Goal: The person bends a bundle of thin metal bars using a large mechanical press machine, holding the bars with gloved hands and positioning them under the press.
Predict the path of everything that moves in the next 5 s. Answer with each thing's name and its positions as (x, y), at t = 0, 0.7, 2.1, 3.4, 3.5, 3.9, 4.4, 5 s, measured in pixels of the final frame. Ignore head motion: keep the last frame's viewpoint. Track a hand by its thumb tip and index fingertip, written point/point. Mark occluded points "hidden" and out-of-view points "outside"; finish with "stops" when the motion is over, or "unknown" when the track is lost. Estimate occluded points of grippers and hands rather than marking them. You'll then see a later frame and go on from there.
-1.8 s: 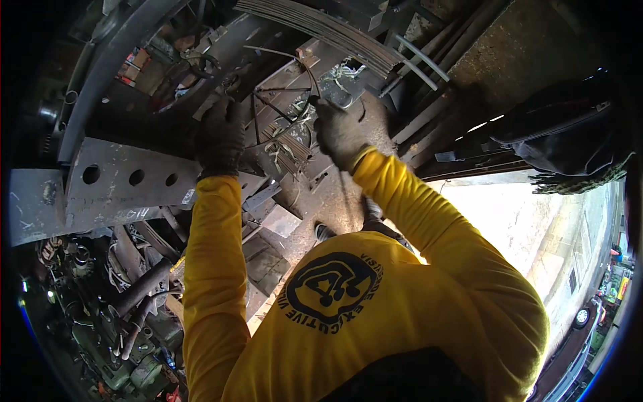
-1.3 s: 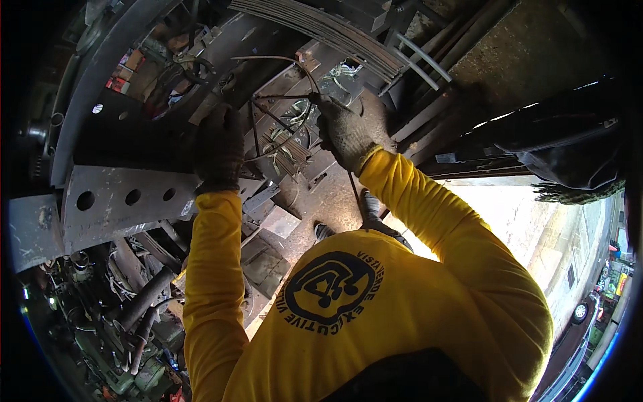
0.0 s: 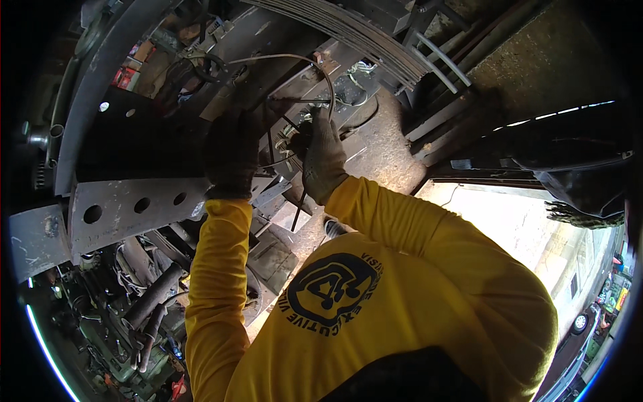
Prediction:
thin metal bar: (323, 72) (310, 64) (360, 152) (358, 117) (358, 117) (358, 114) (350, 99) (331, 89)
left hand: (250, 117)/(242, 110) (244, 113)/(238, 108) (331, 172)/(344, 145) (359, 178)/(352, 144) (360, 179)/(353, 144) (359, 179)/(353, 148) (360, 174)/(353, 155) (331, 166)/(329, 151)
right hand: (328, 110)/(311, 119) (322, 99)/(309, 105) (374, 180)/(377, 150) (357, 133)/(342, 141) (359, 134)/(345, 143) (364, 124)/(345, 137) (348, 73)/(310, 94) (315, 78)/(292, 85)

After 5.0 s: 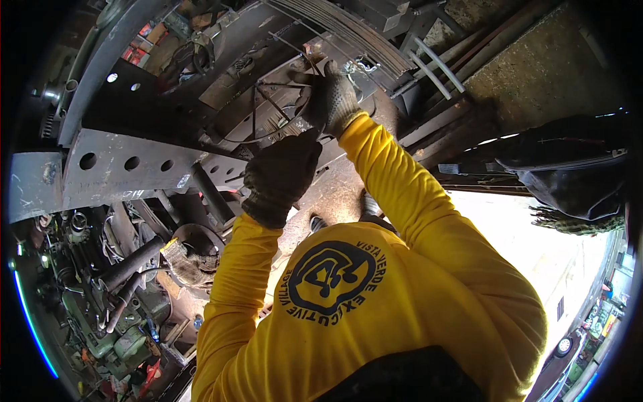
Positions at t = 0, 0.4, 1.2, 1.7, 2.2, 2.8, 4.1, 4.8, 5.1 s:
thin metal bar: (323, 80) (323, 82) (319, 77) (317, 77) (316, 78) (315, 75) (211, 38) (176, 264) (214, 372)
left hand: (314, 150)/(313, 136) (310, 148)/(305, 126) (307, 134)/(307, 126) (298, 131)/(303, 118) (294, 129)/(301, 112) (303, 118)/(310, 94) (146, 159)/(156, 136) (198, 304)/(187, 290) (221, 366)/(215, 359)
right hand: (311, 70)/(290, 75) (335, 62)/(292, 76) (335, 65)/(300, 65) (326, 64)/(301, 69) (323, 78)/(295, 81) (320, 74)/(295, 76) (350, 37)/(324, 32) (203, 211)/(199, 212) (186, 233)/(175, 226)

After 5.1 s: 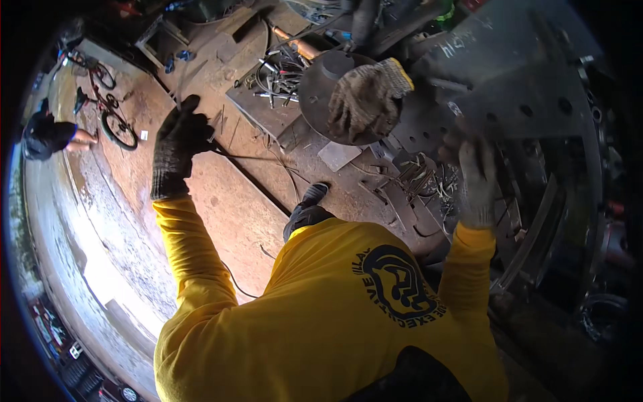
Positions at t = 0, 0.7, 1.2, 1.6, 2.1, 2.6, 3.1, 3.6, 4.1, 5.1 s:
thin metal bar: (176, 100) (262, 57) (276, 59) hidden hidden hidden hidden hidden hidden hidden
left hand: (192, 113)/(195, 100) (273, 89)/(267, 87) (293, 88)/(285, 86) (274, 87)/(268, 89) (290, 158)/(287, 153) (329, 195)/(334, 189) (514, 182)/(523, 176) (505, 168)/(502, 159) (506, 173)/(507, 164) (510, 176)/(510, 167)
right hand: (464, 142)/(463, 122) (422, 202)/(420, 195) (415, 228)/(417, 220) (414, 220)/(415, 216) (399, 222)/(404, 214) (438, 261)/(440, 257) (504, 278)/(505, 276) (494, 271)/(501, 265) (495, 287)/(496, 285) (445, 305)/(448, 292)

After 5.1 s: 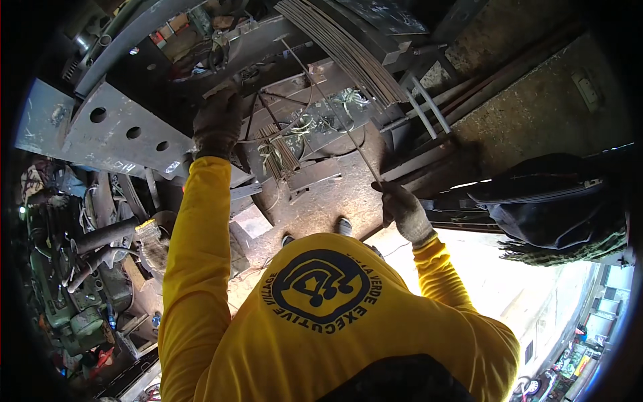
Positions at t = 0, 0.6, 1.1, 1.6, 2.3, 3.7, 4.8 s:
thin metal bar: (337, 116) (347, 135) (348, 133) (347, 132) (348, 134) (326, 129) (318, 118)
right hand: (386, 196)/(375, 185) (377, 182)/(364, 181) (377, 179)/(367, 166) (376, 181)/(367, 166) (375, 166)/(364, 167) (330, 159)/(320, 147) (321, 134)/(307, 134)

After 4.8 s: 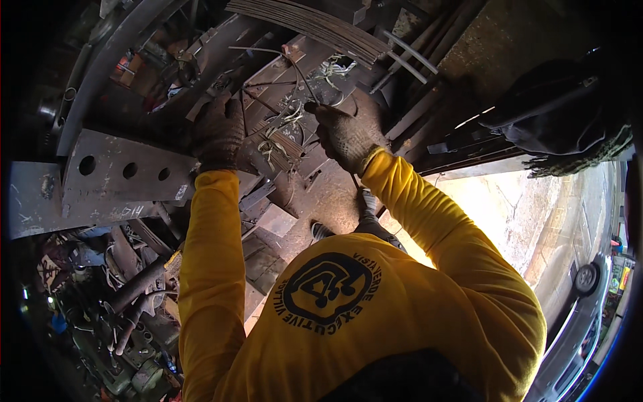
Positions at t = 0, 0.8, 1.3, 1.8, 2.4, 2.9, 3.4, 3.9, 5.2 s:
thin metal bar: (311, 93) (304, 80) (300, 74) (293, 63) (295, 66) (289, 61) (284, 56) (288, 59) (341, 113)
left hand: (235, 101)/(225, 95) (236, 100)/(227, 92) (238, 103)/(230, 95) (237, 101)/(228, 92) (240, 104)/(235, 98) (235, 99)/(229, 94) (238, 103)/(232, 97) (243, 106)/(237, 101) (351, 136)/(342, 100)
right hand: (320, 108)/(306, 113) (307, 103)/(296, 104) (303, 101)/(296, 105) (302, 112)/(293, 98) (309, 90)/(294, 95) (303, 94)/(295, 88) (302, 79)/(290, 86) (312, 77)/(286, 88) (347, 114)/(336, 116)

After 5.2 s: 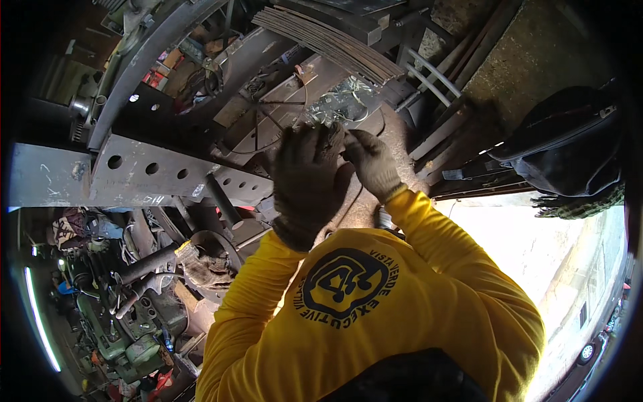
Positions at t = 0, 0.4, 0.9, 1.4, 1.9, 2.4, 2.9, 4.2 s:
thin metal bar: (344, 136) (353, 121) (340, 122) (332, 118) (332, 115) (327, 112) (331, 112) (314, 103)
left hand: (344, 161)/(337, 126) (346, 185)/(343, 157) (327, 182)/(325, 166) (318, 175)/(317, 159) (316, 174)/(313, 162) (323, 166)/(317, 152) (326, 168)/(322, 153) (293, 168)/(294, 156)
right hand: (348, 137)/(340, 138) (356, 128)/(341, 133) (342, 127)/(328, 138) (334, 122)/(320, 133) (335, 117)/(321, 128) (331, 115)/(317, 127) (339, 117)/(324, 128) (327, 85)/(291, 97)

